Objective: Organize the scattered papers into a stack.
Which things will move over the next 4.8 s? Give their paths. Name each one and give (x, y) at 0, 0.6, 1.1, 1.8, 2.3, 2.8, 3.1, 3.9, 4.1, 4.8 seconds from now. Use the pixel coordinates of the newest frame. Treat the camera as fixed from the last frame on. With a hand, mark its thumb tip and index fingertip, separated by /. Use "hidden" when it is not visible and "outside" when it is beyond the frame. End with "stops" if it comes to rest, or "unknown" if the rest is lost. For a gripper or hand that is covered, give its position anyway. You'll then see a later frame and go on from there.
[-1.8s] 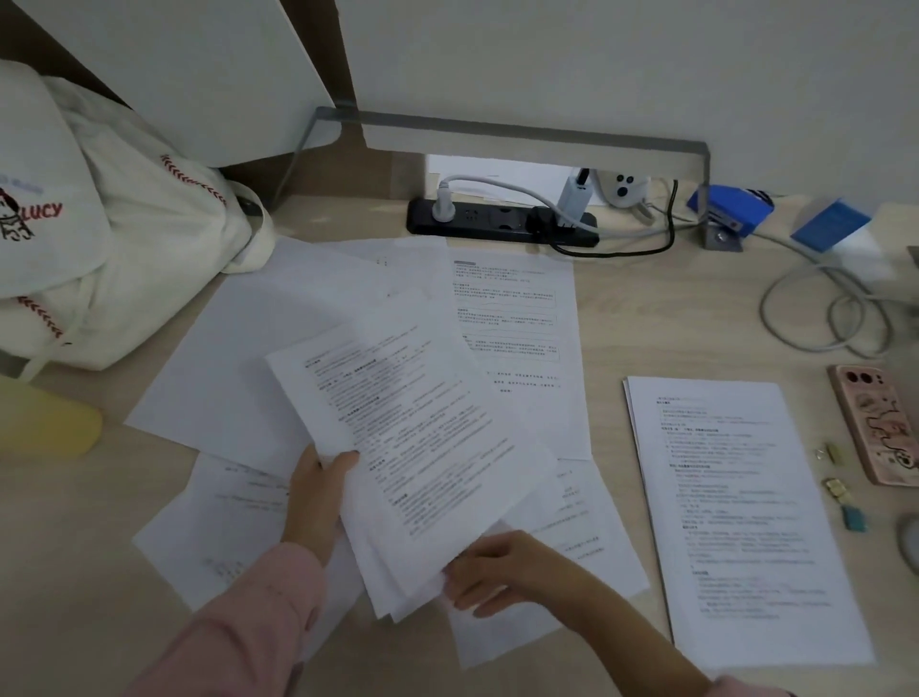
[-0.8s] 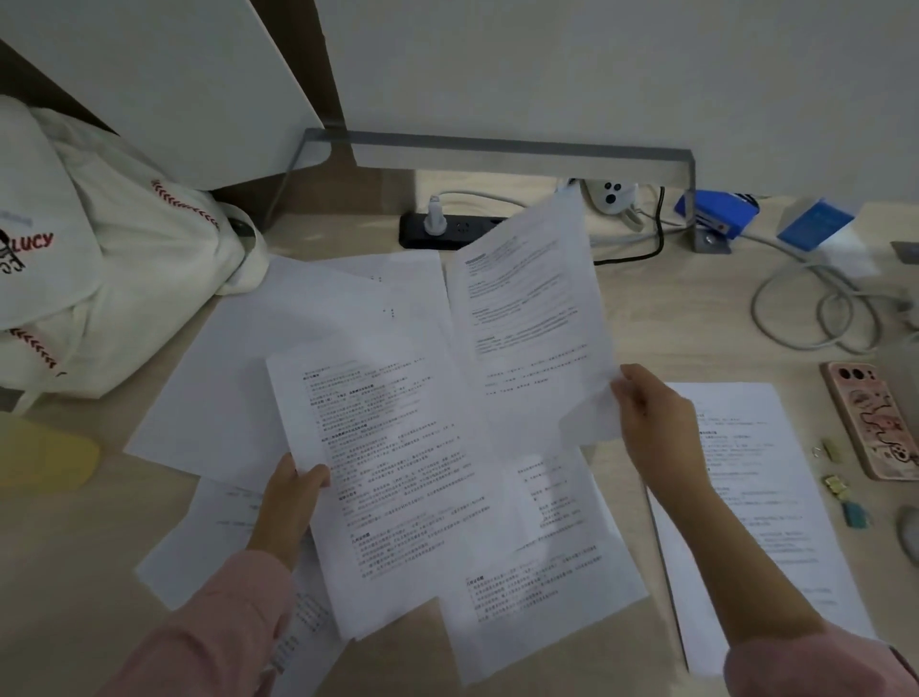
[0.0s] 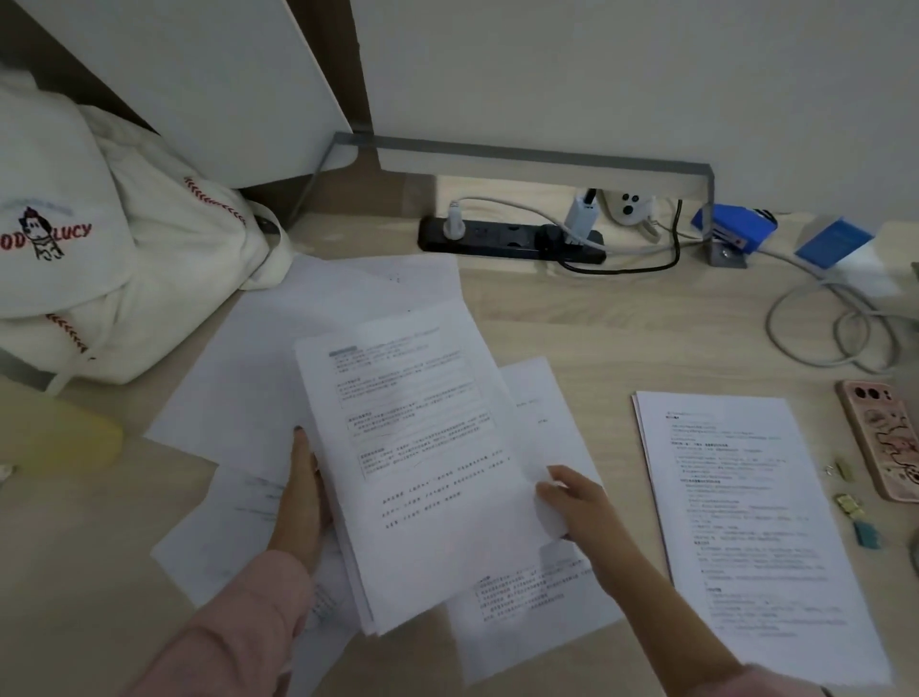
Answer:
small bundle of printed pages: (424, 460) (428, 416) (477, 358) (551, 389) (764, 524) (761, 529) (762, 525) hidden hidden hidden
printed sheet with blank back: (251, 366) (251, 366) (251, 366) (251, 366) (251, 366) (251, 366) (251, 366) (251, 366) (251, 366) (288, 360)
left hand: (315, 424)/(349, 434) (364, 432)/(378, 405) (357, 390)/(359, 370) (471, 392)/(482, 378) (678, 491)/(694, 507) (694, 507)/(668, 476) (683, 499)/(667, 474) (338, 446)/(294, 408) (330, 449)/(302, 401) (325, 445)/(308, 398)
right hand: (540, 485)/(521, 478) (523, 420)/(547, 384) (566, 380)/(555, 342) (635, 412)/(622, 396) (833, 518)/(823, 516) (828, 526)/(826, 493) (827, 519)/(828, 481) (482, 437)/(512, 399) (482, 432)/(516, 401) (479, 425)/(491, 437)

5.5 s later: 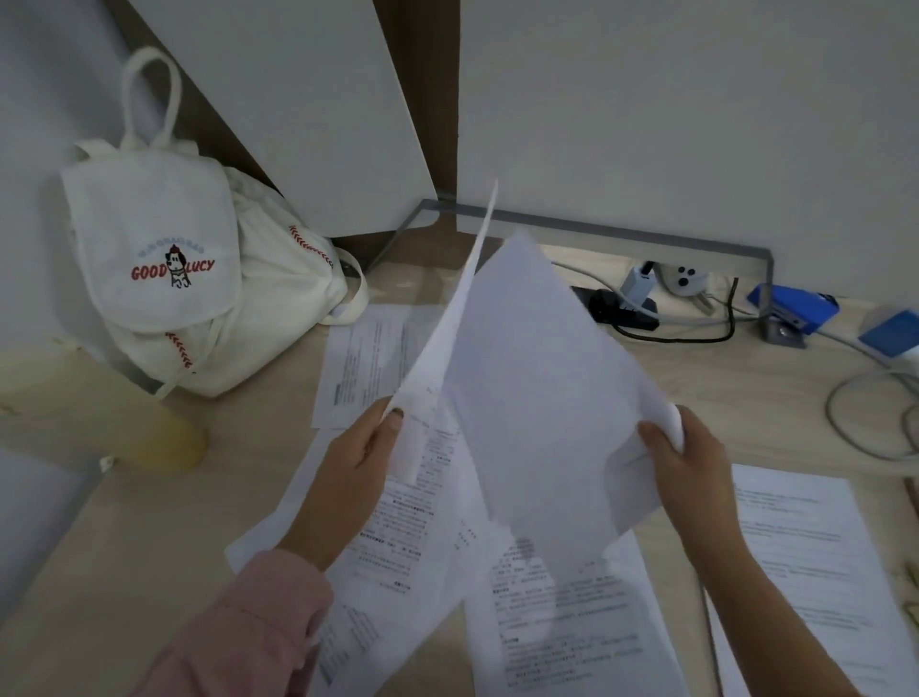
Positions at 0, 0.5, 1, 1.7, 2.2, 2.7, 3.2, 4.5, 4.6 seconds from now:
printed sheet with blank back: (438, 352) (433, 430) (399, 481) (403, 476) (403, 489) (408, 495) (432, 459) (424, 567) (411, 562)
printed pages with blank backs: (553, 402) (530, 362) (483, 454) (553, 354) (505, 453) (504, 460) (460, 461) hidden hidden
left hand: (396, 407)/(423, 399) (370, 497)/(384, 477) (396, 538)/(398, 520) (390, 542)/(393, 524) (408, 563)/(416, 543) (420, 555)/(435, 540) (424, 507)/(430, 484) (372, 504)/(378, 492) (351, 506)/(354, 498)
right hand: (646, 421)/(638, 418) (578, 438)/(559, 418) (472, 556)/(467, 525) (628, 398)/(608, 383) (467, 561)/(473, 527) (489, 577)/(482, 545) (521, 516)/(534, 567) (592, 510)/(619, 496) (581, 536)/(632, 509)

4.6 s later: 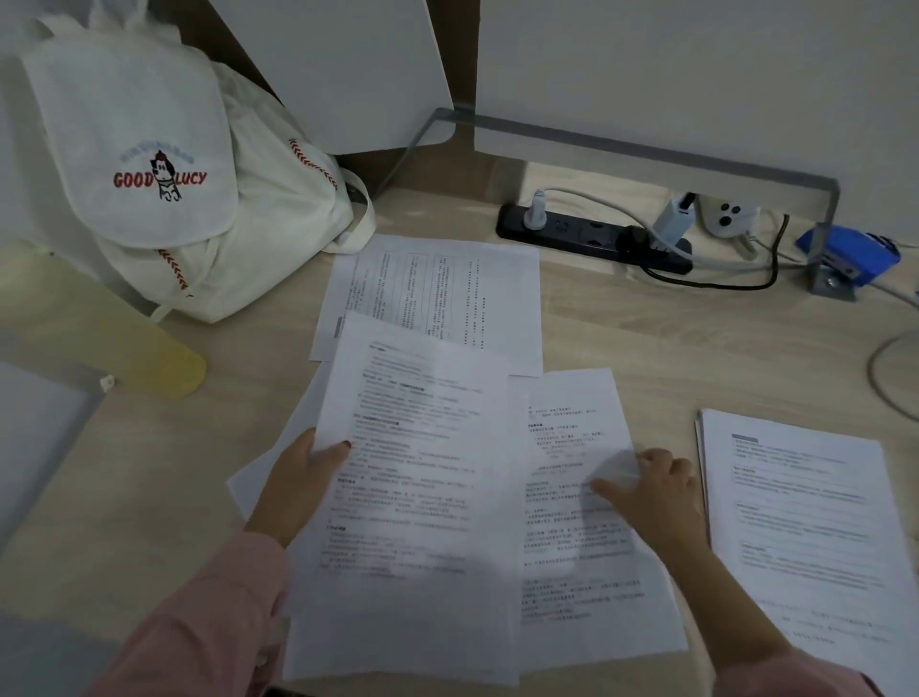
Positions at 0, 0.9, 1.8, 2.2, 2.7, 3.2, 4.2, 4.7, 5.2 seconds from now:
printed sheet with blank back: (414, 496) (430, 496) (420, 479) (376, 471) (387, 483) (384, 494) (473, 304) (503, 331) (511, 360)
densely printed sheet: (589, 525) (672, 317) (435, 496) (389, 490) (401, 501) hidden hidden hidden hidden
sheet with boxed text: (431, 299) (431, 299) (431, 299) (418, 282) (454, 259) (407, 410) (447, 327) hidden hidden
left hand: (351, 438)/(355, 430) (361, 453)/(355, 431) (348, 451)/(355, 425) (281, 458)/(278, 444) (298, 488)/(289, 460) (312, 438)/(340, 429) (351, 370)/(364, 347) (395, 369)/(403, 331) (398, 395)/(405, 365)
right hand: (589, 482)/(644, 459) (774, 300)/(755, 318) (531, 371)/(531, 327) (522, 356)/(523, 336) (554, 306)/(549, 310) (443, 481)/(432, 476) (577, 339)/(562, 299) (578, 378)/(561, 346) (600, 412)/(579, 392)

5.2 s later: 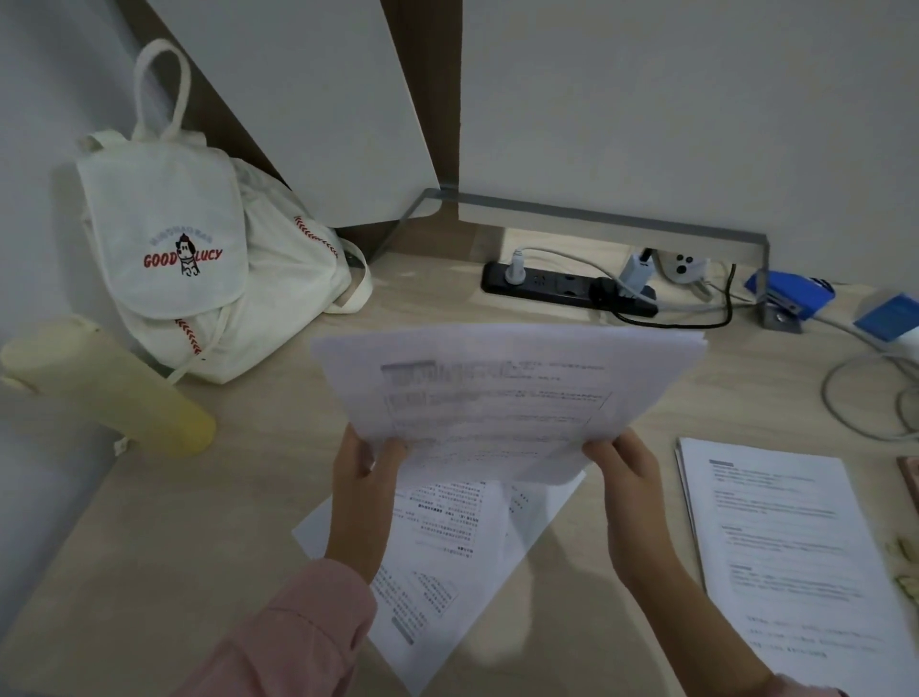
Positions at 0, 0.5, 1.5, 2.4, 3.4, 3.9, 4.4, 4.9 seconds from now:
printed sheet with blank back: (503, 402) (581, 459) (757, 571) hidden hidden hidden hidden hidden
pair of printed sheets: (438, 539) (438, 539) (438, 539) (439, 472) (434, 499) (465, 405) (476, 428) (473, 512)
left hand: (405, 440)/(411, 412) (507, 459)/(517, 448) (691, 564)/(682, 538) (393, 506)/(336, 479) (340, 505)/(355, 500) (337, 485)/(335, 474) (442, 477)/(443, 456) (415, 494)/(418, 470)
right hand: (584, 444)/(564, 427) (663, 492)/(654, 493) (838, 621)/(829, 583) (550, 488)/(574, 455) (572, 455)/(550, 472) (562, 448)/(555, 424) (525, 510)/(509, 495) (512, 499)/(516, 476)

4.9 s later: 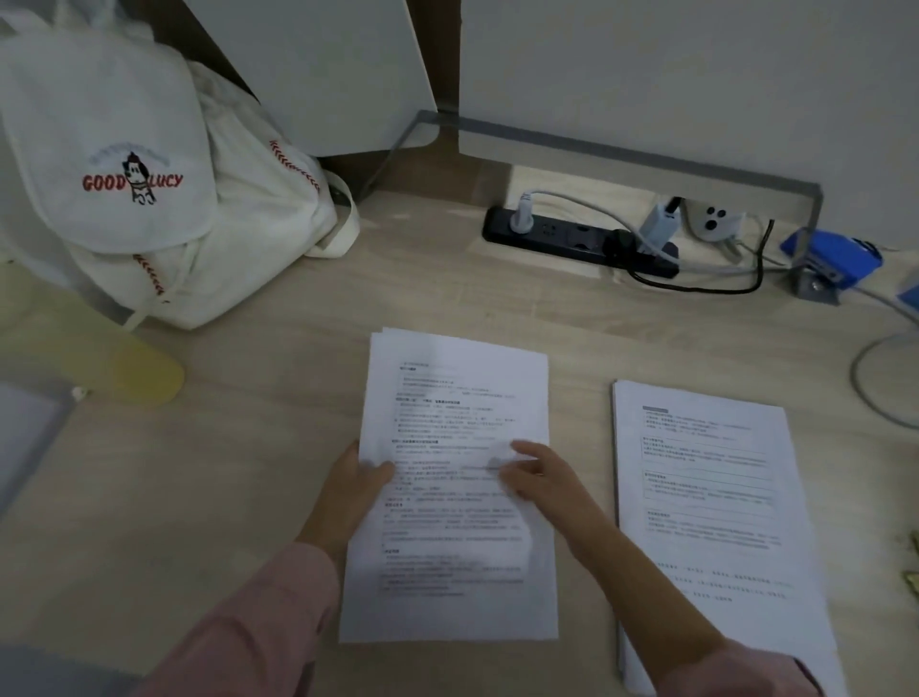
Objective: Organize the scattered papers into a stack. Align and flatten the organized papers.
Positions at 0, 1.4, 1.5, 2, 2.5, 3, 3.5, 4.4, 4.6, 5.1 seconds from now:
stack of printed papers: (714, 525) (689, 551) (691, 535) (641, 536) (647, 397) (651, 394) (682, 407) (691, 395) (682, 409) (709, 408)
pair of printed sheets: (452, 489) (733, 558) (743, 549) hidden hidden hidden hidden hidden hidden hidden
left hand: (395, 460)/(400, 435) (631, 516)/(639, 501) (647, 513)/(635, 483) (591, 502)/(566, 493) (588, 440)/(574, 398) (612, 441)/(602, 391) (615, 350)/(634, 385) (632, 434)/(642, 395) (628, 443)/(623, 400) (898, 372)/(821, 331)
right hand: (500, 471)/(507, 445) (781, 544)/(792, 536) (779, 525)/(771, 520) (726, 523)/(709, 486) (773, 429)/(761, 397) (737, 441)/(721, 417) (782, 416)/(766, 404) (783, 429)/(778, 415) (766, 441)/(753, 433) (763, 442)/(740, 430)

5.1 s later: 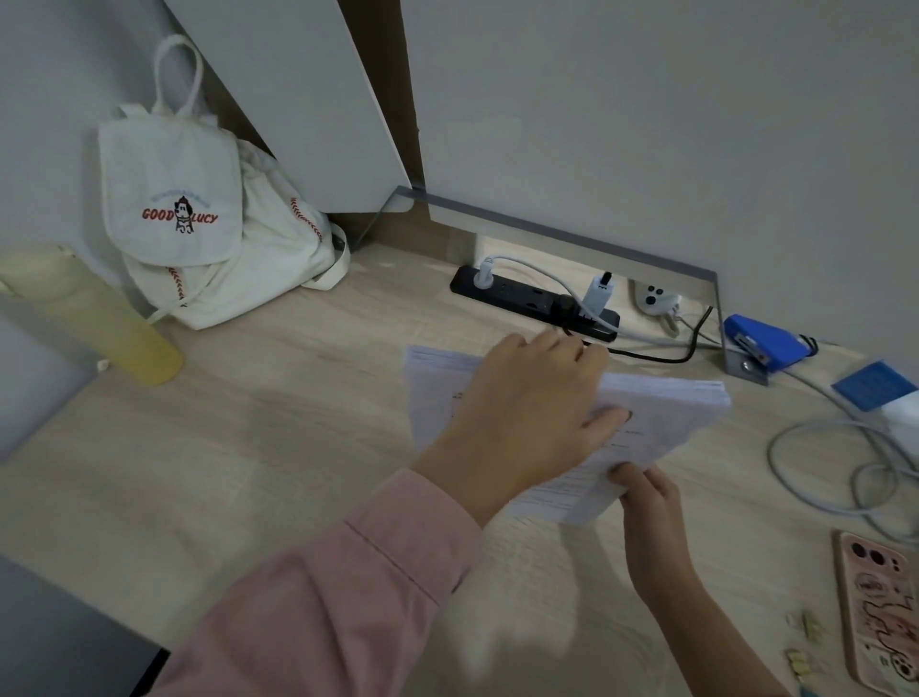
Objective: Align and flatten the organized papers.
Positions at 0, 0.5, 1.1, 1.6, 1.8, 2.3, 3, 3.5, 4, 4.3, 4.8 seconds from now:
stack of printed papers: (567, 438) (540, 403) (518, 475) (520, 491) (523, 476) (538, 483) (562, 436) (602, 466) (622, 454) (583, 548) (552, 557)
left hand: (624, 394)/(591, 363) (514, 347)/(506, 354) (387, 469)/(398, 460) (389, 480)/(396, 480) (394, 468)/(404, 467) (382, 461)/(397, 453) (478, 399)/(487, 365) (513, 466)/(509, 445) (535, 448)/(535, 422) (541, 477)/(546, 468) (518, 489)/(516, 482)
right hand: (608, 473)/(588, 459) (621, 500)/(618, 479) (625, 499)/(605, 478) (633, 520)/(612, 501) (622, 506)/(607, 496) (623, 523)/(609, 497) (655, 526)/(639, 494) (676, 510)/(671, 518) (702, 509)/(680, 480) (688, 570)/(684, 542) (774, 626)/(785, 597)

